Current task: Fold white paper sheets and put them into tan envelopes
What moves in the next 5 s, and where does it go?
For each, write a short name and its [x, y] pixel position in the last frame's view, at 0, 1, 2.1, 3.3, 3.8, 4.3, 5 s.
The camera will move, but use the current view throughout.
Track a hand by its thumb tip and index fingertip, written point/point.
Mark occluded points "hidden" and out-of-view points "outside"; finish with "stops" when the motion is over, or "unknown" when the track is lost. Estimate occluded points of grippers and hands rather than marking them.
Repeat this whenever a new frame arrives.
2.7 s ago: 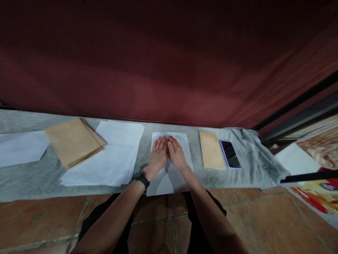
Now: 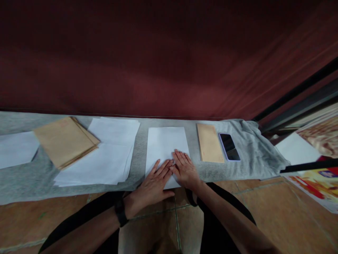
left hand: [173, 192]/[175, 168] [166, 164]/[169, 152] [166, 162]/[162, 148] [161, 150]/[158, 138] [158, 148]/[154, 138] [171, 160]/[171, 149] [168, 139]/[168, 130]
right hand: [172, 167]/[172, 154] [170, 163]/[168, 152] [177, 157]/[179, 147] [180, 152]/[184, 141] [182, 154]/[187, 144] [176, 158]/[175, 148] [171, 142]/[172, 135]

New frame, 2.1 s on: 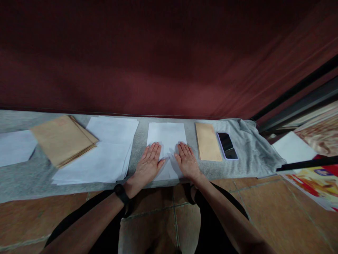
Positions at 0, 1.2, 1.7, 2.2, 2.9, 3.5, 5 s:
left hand: [164, 161]/[161, 147] [160, 149]/[156, 137] [157, 147]/[152, 137] [169, 159]/[170, 148] [166, 138]/[166, 130] [161, 134]/[160, 126] [145, 177]/[160, 166]
right hand: [176, 156]/[177, 146] [179, 151]/[182, 140] [181, 153]/[185, 143] [175, 157]/[173, 147] [170, 141]/[170, 134] [166, 135]/[168, 128] [191, 158]/[181, 148]

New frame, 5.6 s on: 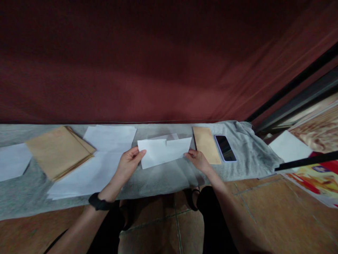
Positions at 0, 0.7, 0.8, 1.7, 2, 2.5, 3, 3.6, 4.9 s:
left hand: [148, 151]/[148, 151] [144, 156]/[142, 144] [148, 154]/[148, 143] [155, 152]/[152, 142] [150, 153]/[145, 143] [162, 156]/[162, 145] [159, 152]/[158, 142] [154, 152]/[149, 142] [156, 155]/[155, 146]
right hand: [185, 154]/[183, 158] [185, 155]/[184, 156] [183, 152]/[183, 151] [164, 150]/[167, 141] [171, 149]/[175, 140] [168, 148]/[169, 140] [162, 148]/[164, 140] [173, 149]/[177, 140] [181, 150]/[182, 147]

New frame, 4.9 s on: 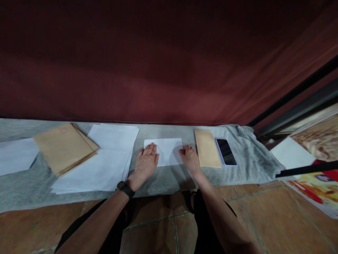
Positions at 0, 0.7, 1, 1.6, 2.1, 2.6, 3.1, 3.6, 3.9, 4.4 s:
white paper sheet: [164, 152] [172, 154] [168, 152] [161, 153] [162, 154] [163, 153] [163, 153] [163, 152] [162, 153] [163, 147]
left hand: [157, 155]/[156, 146] [162, 149]/[161, 150] [160, 155]/[159, 152] [156, 150]/[154, 144] [161, 148]/[157, 138] [172, 151]/[173, 142] [174, 150]/[175, 142] [172, 153]/[175, 146] [168, 161]/[172, 154] [156, 162]/[159, 154]
right hand: [182, 151]/[184, 148] [187, 142]/[186, 144] [189, 140]/[187, 135] [162, 158]/[163, 148] [170, 152]/[172, 143] [179, 154]/[176, 152] [178, 156]/[178, 160] [180, 158]/[173, 157] [180, 161]/[171, 158] [176, 154]/[176, 158]

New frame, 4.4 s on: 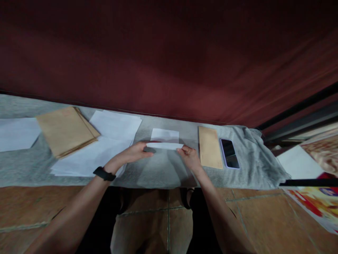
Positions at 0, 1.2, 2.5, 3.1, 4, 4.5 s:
white paper sheet: [165, 141] [165, 146] [165, 146] [166, 146] [170, 130] [169, 139]
left hand: [156, 156]/[160, 148] [160, 149]/[163, 139] [160, 148]/[155, 136] unknown
right hand: [178, 149]/[177, 154] [167, 148]/[168, 140] [173, 150]/[178, 141] [176, 149]/[178, 141] [182, 141]/[183, 141] [185, 147]/[189, 144]

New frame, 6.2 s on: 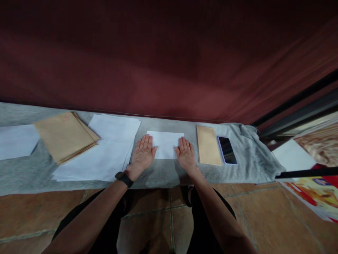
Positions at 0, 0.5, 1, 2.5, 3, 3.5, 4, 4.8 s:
left hand: [155, 148]/[150, 137] [165, 144]/[166, 135] [162, 143]/[162, 134] [175, 173]/[174, 159] [172, 173]/[174, 161] [165, 151]/[166, 140] [155, 143]/[152, 134] [163, 147]/[160, 136]
right hand: [176, 148]/[179, 139] [169, 139]/[169, 134] [165, 142]/[167, 134] [162, 154]/[158, 149] [167, 144]/[166, 137] [167, 145]/[167, 136] [172, 146]/[175, 136] [175, 146]/[178, 137]

